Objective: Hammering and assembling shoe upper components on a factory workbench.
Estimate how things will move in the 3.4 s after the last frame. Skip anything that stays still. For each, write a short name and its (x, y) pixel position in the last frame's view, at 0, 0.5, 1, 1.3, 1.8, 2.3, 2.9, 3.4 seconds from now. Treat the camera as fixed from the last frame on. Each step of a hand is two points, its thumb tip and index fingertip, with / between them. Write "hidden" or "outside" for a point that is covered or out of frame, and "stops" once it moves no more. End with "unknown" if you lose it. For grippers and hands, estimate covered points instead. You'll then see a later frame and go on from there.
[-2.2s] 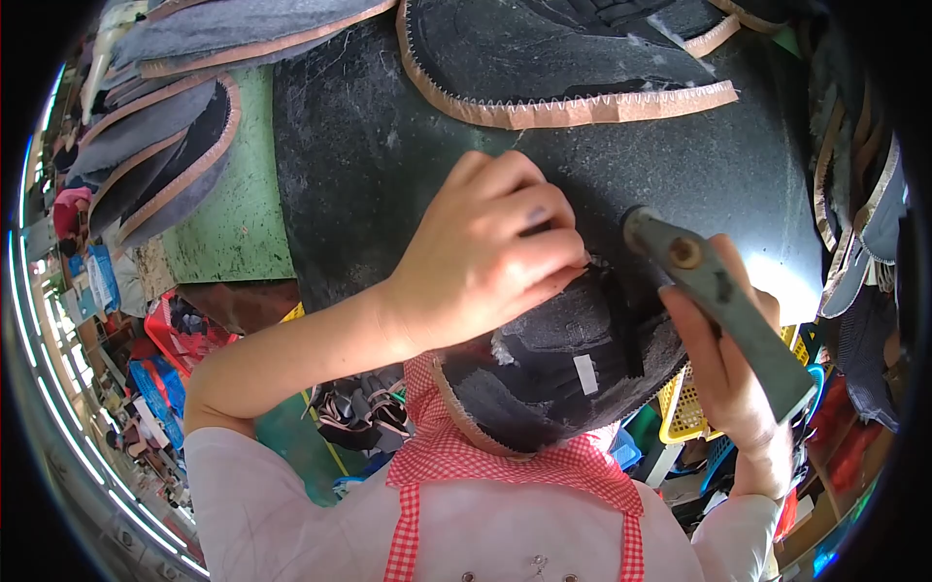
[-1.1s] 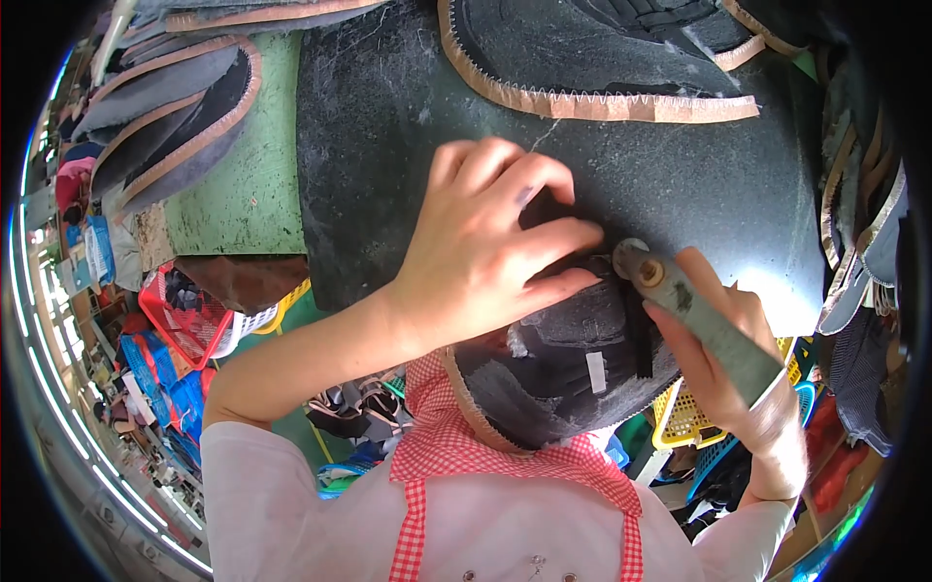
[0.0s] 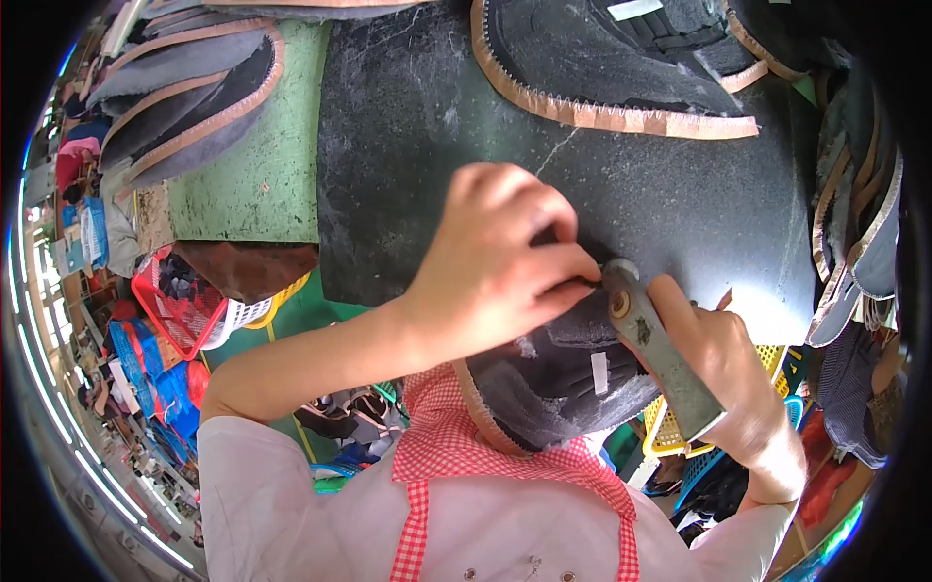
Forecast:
metal hammer with wooden handle: (650, 340) (682, 285) (676, 322) (751, 313) (762, 329) (724, 298) (719, 298) (712, 297)
black shoe upper with tan trim: (564, 354) (563, 355) (557, 361) (567, 297) (589, 317) (588, 320) (594, 335) (597, 335)
left hand: (563, 285)/(577, 259) (550, 294)/(559, 276) (531, 299)/(542, 291) (575, 213)/(576, 199) (624, 265)/(625, 253) (592, 268)/(613, 254) (594, 280)/(613, 270) (596, 282)/(612, 267)
right hand: (643, 334)/(657, 304) (646, 331)/(655, 298) (630, 339)/(637, 298) (693, 324)/(701, 296) (714, 335)/(729, 308) (687, 310)/(695, 281) (674, 306)/(683, 291) (677, 311)/(685, 278)

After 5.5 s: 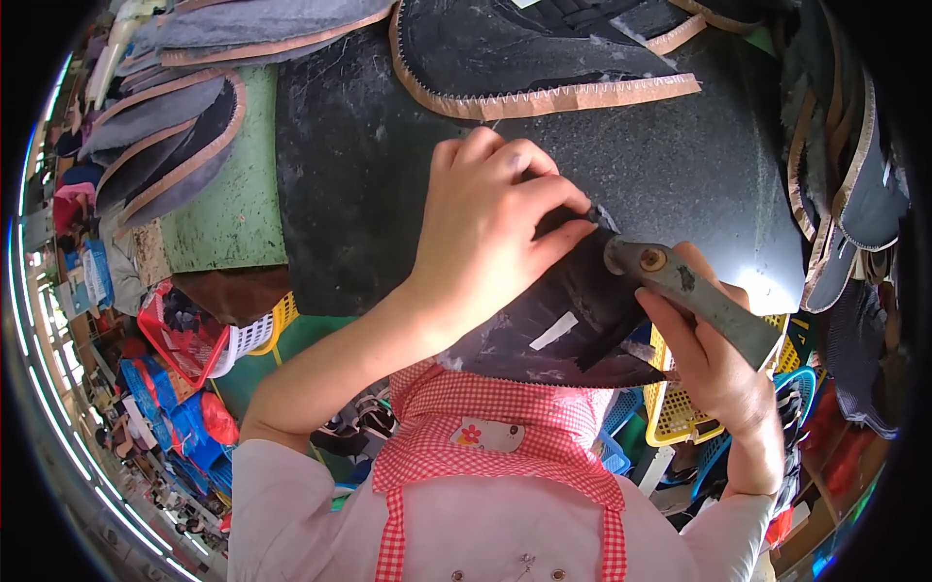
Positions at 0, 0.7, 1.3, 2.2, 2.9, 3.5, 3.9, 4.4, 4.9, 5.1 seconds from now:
metal hammer with wooden handle: (686, 287) (695, 250) (701, 223) (776, 201) (782, 201) (772, 198) (765, 196) (742, 307) (662, 351) (663, 350)
black shoe upper with tan trim: (550, 306) (561, 300) (554, 303) (584, 247) outside outside stops
black shoe upper with tan trim: (536, 47) (536, 47) (536, 47) (536, 47) (528, 8) (692, 227) (585, 317) (579, 327) stops
left hand: (572, 227)/(572, 204) (569, 234)/(581, 222) (569, 241)/(580, 227) (537, 124)/(534, 68) outside (702, 179)/(696, 100) (574, 272)/(618, 217) (543, 270)/(584, 253) (595, 243)/(596, 229) (584, 231)/(587, 222)
right hand: (653, 296)/(666, 288) (655, 277)/(661, 220) (659, 257)/(662, 194) (759, 211)/(775, 197) outside (753, 154)/(758, 124) (762, 221)/(771, 191) (714, 324)/(725, 281) (633, 357)/(648, 326) (635, 356)/(648, 322)

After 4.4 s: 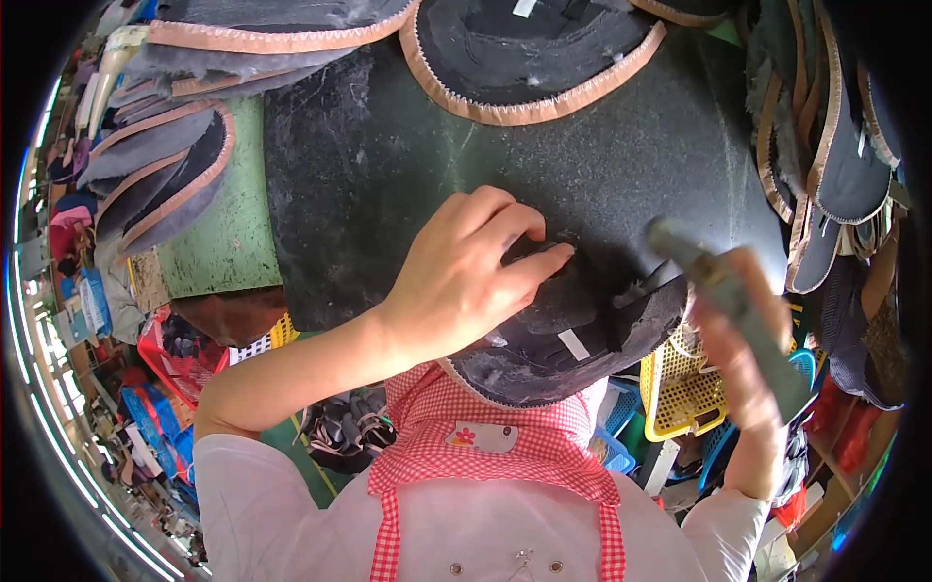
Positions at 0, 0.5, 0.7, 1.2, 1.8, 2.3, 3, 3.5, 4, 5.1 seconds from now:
metal hammer with wooden handle: (721, 294) (645, 344) (646, 343) (667, 296) (645, 310) (643, 300) (639, 312) (652, 282) (660, 255) (657, 259)
left hand: (522, 275)/(559, 255) (568, 245)/(569, 232) (557, 235)/(560, 226) (547, 252)/(553, 245) (530, 258)/(539, 240) (533, 272)/(542, 257) (535, 269)/(541, 256) (542, 280)/(541, 270) (535, 282)/(537, 270) (515, 303)/(523, 286)
right hand: (691, 312)/(700, 270) (616, 351)/(628, 320) (617, 350)/(628, 317) (623, 306)/(639, 270) (606, 329)/(606, 261) (618, 300)/(616, 265) (624, 313)/(610, 274) (618, 295)/(614, 248) (617, 303)/(602, 247) (614, 292)/(614, 257)

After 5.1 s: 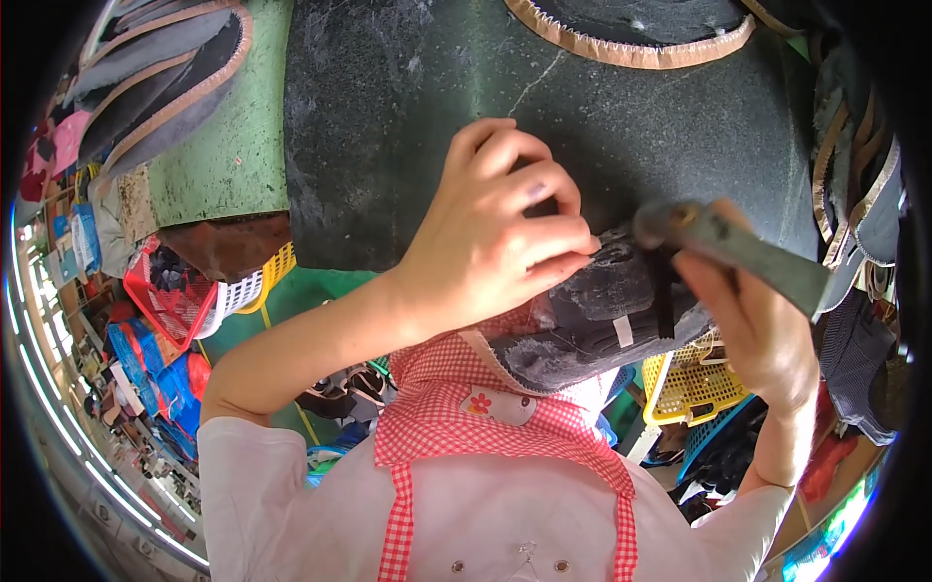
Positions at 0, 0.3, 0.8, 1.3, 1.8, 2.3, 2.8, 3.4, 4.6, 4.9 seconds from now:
metal hammer with wooden handle: (724, 244) (696, 278) (729, 266) (754, 291) (782, 282) (742, 235) (720, 221) (717, 228) (798, 194) (796, 204)
black shoe upper with tan trim: (593, 308) (592, 309) (587, 309) (576, 263) (583, 258) (575, 256) (579, 259) (578, 268) (602, 269) hidden
left hand: (564, 262)/(581, 244) (556, 256)/(572, 241) (539, 266)/(555, 255) (639, 172)/(638, 158) (610, 186)/(625, 176) (594, 189)/(617, 178) (583, 183)/(602, 164) (583, 190)/(599, 164) (636, 176)/(645, 135) unknown
right hand: (684, 271)/(690, 232) (658, 305)/(661, 250) (664, 278)/(666, 229) (720, 297)/(715, 273) (728, 285)/(729, 253) (683, 264)/(691, 188) (679, 250)/(684, 183) (670, 249)/(672, 182) (781, 200)/(796, 188) (784, 215)/(803, 205)

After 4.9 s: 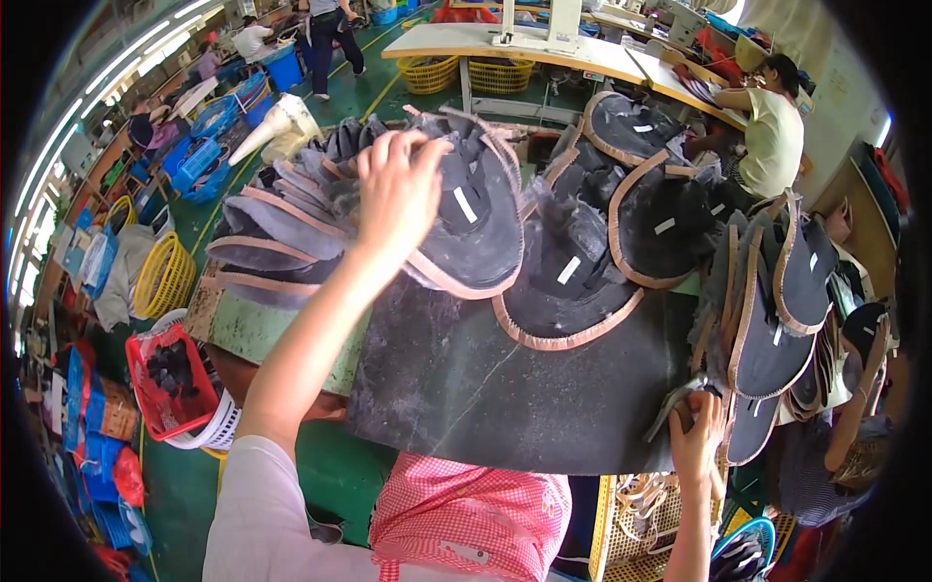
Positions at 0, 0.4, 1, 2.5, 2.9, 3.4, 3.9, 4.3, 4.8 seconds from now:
metal hammer with wooden handle: (684, 403) (665, 423) (665, 423) (605, 500) (612, 496) (604, 486) (626, 460) (600, 478) (611, 461)
black shoe upper with tan trim: (459, 207) (449, 203) (487, 172) hidden hidden hidden hidden hidden hidden
black shoe upper with tan trim: (568, 274) (568, 274) (595, 340) (544, 478) (545, 474) (542, 472) (538, 477) stops
left hand: (446, 177)/(460, 155) (492, 241)/(500, 195) (562, 169)/(580, 164) (562, 437)/(580, 422) (565, 425)/(568, 418) (557, 429)/(562, 420) (545, 440)/(551, 430) (543, 439)/(554, 427) (537, 450)/(548, 440)
right hand: (681, 415)/(695, 401) (606, 280)/(619, 239) (627, 347)/(643, 321) (584, 497)/(594, 482) (590, 491)/(597, 470) (585, 482)/(595, 449) (599, 459)/(601, 441) (584, 478)/(585, 445) (587, 468)/(589, 432)

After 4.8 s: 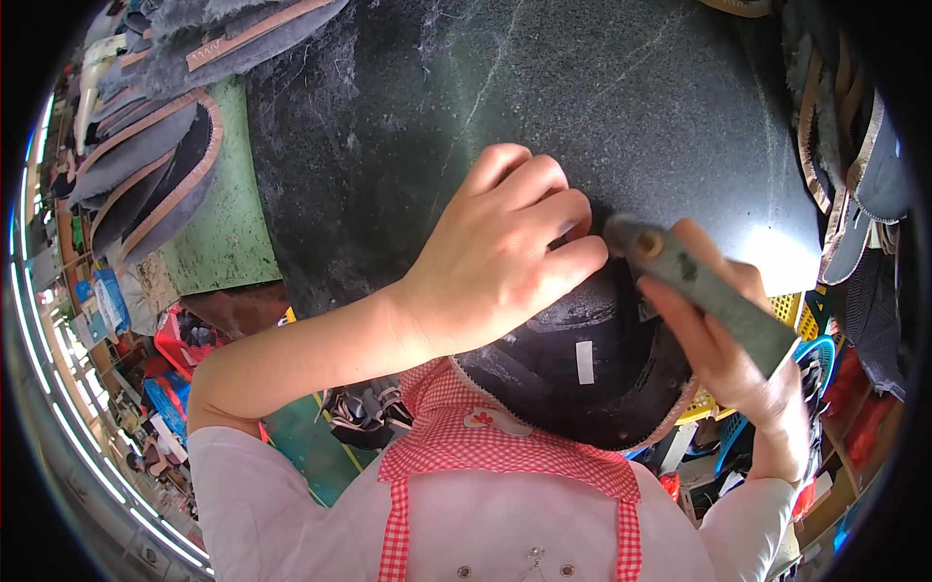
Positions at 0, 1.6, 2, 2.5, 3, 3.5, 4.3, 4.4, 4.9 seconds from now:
metal hammer with wooden handle: (692, 279) (622, 330) (655, 265) (738, 288) (718, 269) (723, 264) (733, 238) (704, 245) (685, 269)
black shoe upper with tan trim: (571, 349) (552, 358) (554, 357) (574, 321) (584, 317) (581, 323) (590, 324) (593, 323) (590, 332)
left hand: (568, 272)/(583, 258) (509, 277)/(526, 262) (500, 277)/(512, 263) (609, 212)/(611, 201) (582, 226)/(597, 219) (573, 239)/(594, 224) (580, 241)/(579, 230) (581, 240)/(579, 232) (595, 282)/(596, 252)
right hand: (656, 304)/(653, 233) (619, 330)/(601, 282) (599, 311)/(605, 277) (676, 314)/(681, 260) (693, 277)/(708, 252) (678, 269)/(692, 239) (677, 256)/(691, 231) (676, 252)/(682, 211) (659, 281)/(655, 235)

